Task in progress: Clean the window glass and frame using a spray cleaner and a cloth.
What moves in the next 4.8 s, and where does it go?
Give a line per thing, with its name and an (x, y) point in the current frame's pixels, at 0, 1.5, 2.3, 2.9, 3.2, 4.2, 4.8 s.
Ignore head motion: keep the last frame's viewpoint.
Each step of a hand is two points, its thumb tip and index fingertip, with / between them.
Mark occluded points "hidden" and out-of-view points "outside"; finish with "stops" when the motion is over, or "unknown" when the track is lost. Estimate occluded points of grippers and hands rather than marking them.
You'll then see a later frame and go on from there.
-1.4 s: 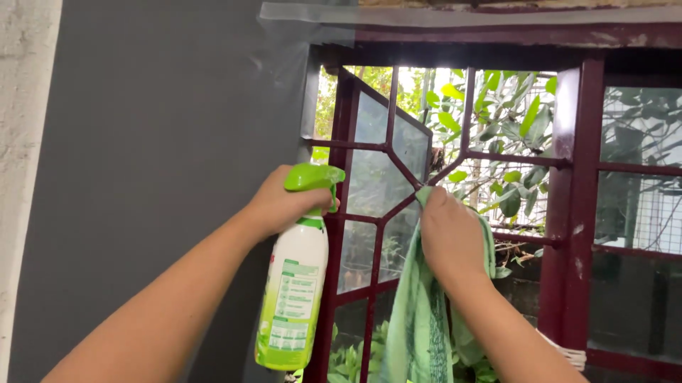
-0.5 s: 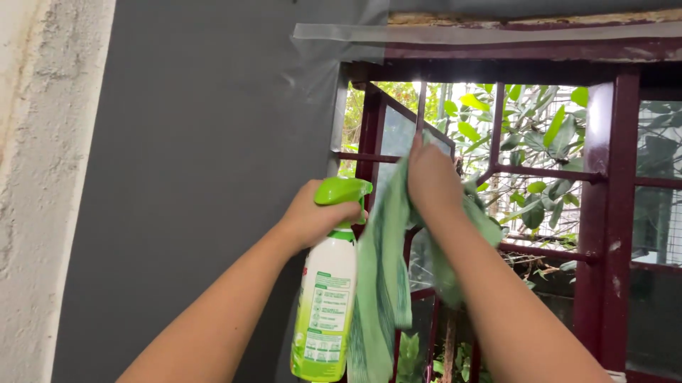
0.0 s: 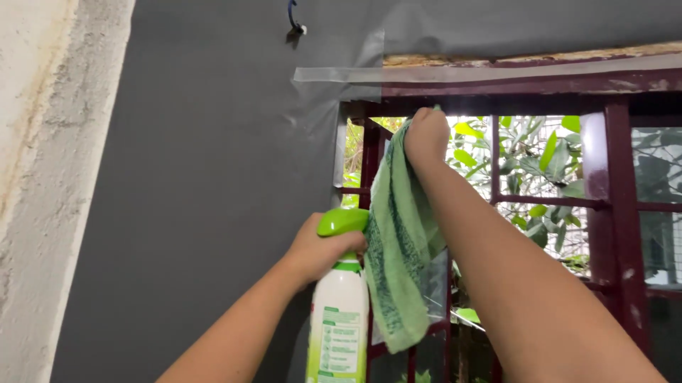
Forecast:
green and white spray bottle: (340, 309) (338, 299) (328, 304) (324, 300) (327, 303) (314, 313) (333, 312)
green striped cloth: (400, 229) (479, 273) (529, 329) (413, 244) (476, 285) (482, 339) (487, 324)
left hand: (360, 243)/(359, 245) (359, 221)/(362, 225) (357, 227)/(364, 220) (352, 231)/(357, 229) (355, 231)/(360, 229) (342, 240)/(348, 232) (359, 242)/(358, 245)
right hand: (424, 104)/(423, 122) (506, 182)/(521, 170) (528, 181)/(539, 204) (498, 120)/(481, 145) (482, 135)/(477, 154) (496, 190)/(503, 186) (495, 172)/(498, 199)

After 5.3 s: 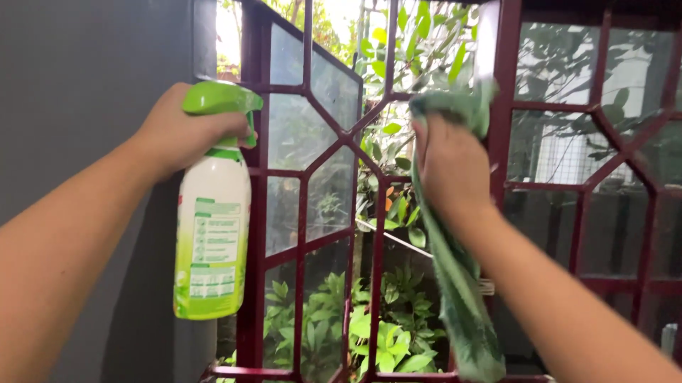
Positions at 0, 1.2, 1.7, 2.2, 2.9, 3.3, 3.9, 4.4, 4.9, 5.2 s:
green and white spray bottle: (213, 206) hidden hidden (249, 242) (254, 350) (248, 351) (247, 374) outside outside outside
green striped cloth: (450, 250) (359, 313) (371, 333) (382, 304) (315, 306) (360, 356) (313, 315) (346, 294) (310, 335) (293, 316)
right hand: (415, 128)/(428, 126) (405, 247)/(382, 261) (401, 232)/(377, 236) (437, 267)/(414, 276) (336, 228)/(313, 249) (325, 301)/(340, 285) (331, 258)/(336, 260) (287, 278)/(286, 262) (294, 280)/(294, 285) (288, 274)/(280, 267)

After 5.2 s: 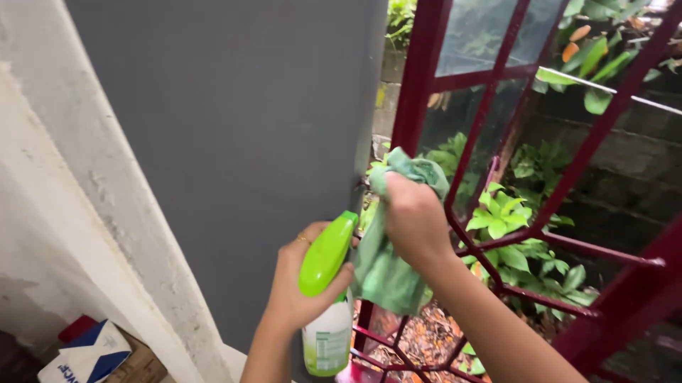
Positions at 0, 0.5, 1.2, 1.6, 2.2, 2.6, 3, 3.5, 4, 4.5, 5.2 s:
green and white spray bottle: (327, 309) (340, 316) (368, 324) (371, 317) (364, 317) (369, 312) (365, 310) (361, 320) (364, 325) (367, 329) (360, 321)
green striped cloth: (389, 239) (515, 284) (463, 296) (466, 295) (480, 273) (447, 273) (438, 305) (460, 325) (430, 305) (453, 320) (461, 311)
left hand: (348, 266)/(346, 236) (360, 277)/(363, 247) (394, 291)/(397, 260) (398, 285)/(401, 254) (392, 286)/(395, 254) (392, 281)/(397, 256) (392, 276)/(393, 248) (380, 285)/(387, 258) (386, 290)/(390, 262) (390, 292)/(394, 269) (384, 289)/(384, 262)
right hand: (391, 197)/(384, 187) (610, 273)/(583, 257) (482, 256)/(496, 243) (459, 249)/(465, 241) (574, 239)/(535, 226) (500, 230)/(476, 218) (450, 270)/(464, 258) (459, 285)/(478, 282) (445, 253)/(449, 246) (448, 268)/(452, 260) (470, 264)/(474, 252)

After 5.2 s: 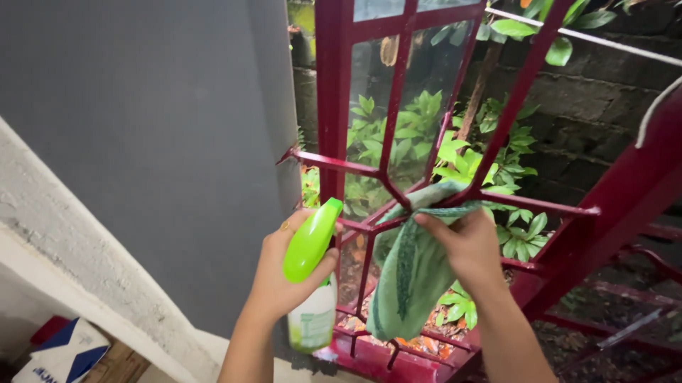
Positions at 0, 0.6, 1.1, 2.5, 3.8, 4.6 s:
green and white spray bottle: (312, 285) (314, 285) (316, 287) (328, 283) (308, 298) (319, 303)
green striped cloth: (413, 261) (423, 279) (438, 286) (408, 261) (409, 244) (380, 326)
left hand: (334, 251)/(332, 225) (336, 249)/(332, 214) (338, 257)/(337, 221) (351, 260)/(350, 223) (330, 267)/(326, 230) (344, 276)/(337, 236)
right hand: (420, 216)/(424, 203) (458, 262)/(462, 261) (423, 220)/(448, 232) (416, 209)/(421, 216) (445, 218)/(412, 218) (396, 282)/(381, 304)

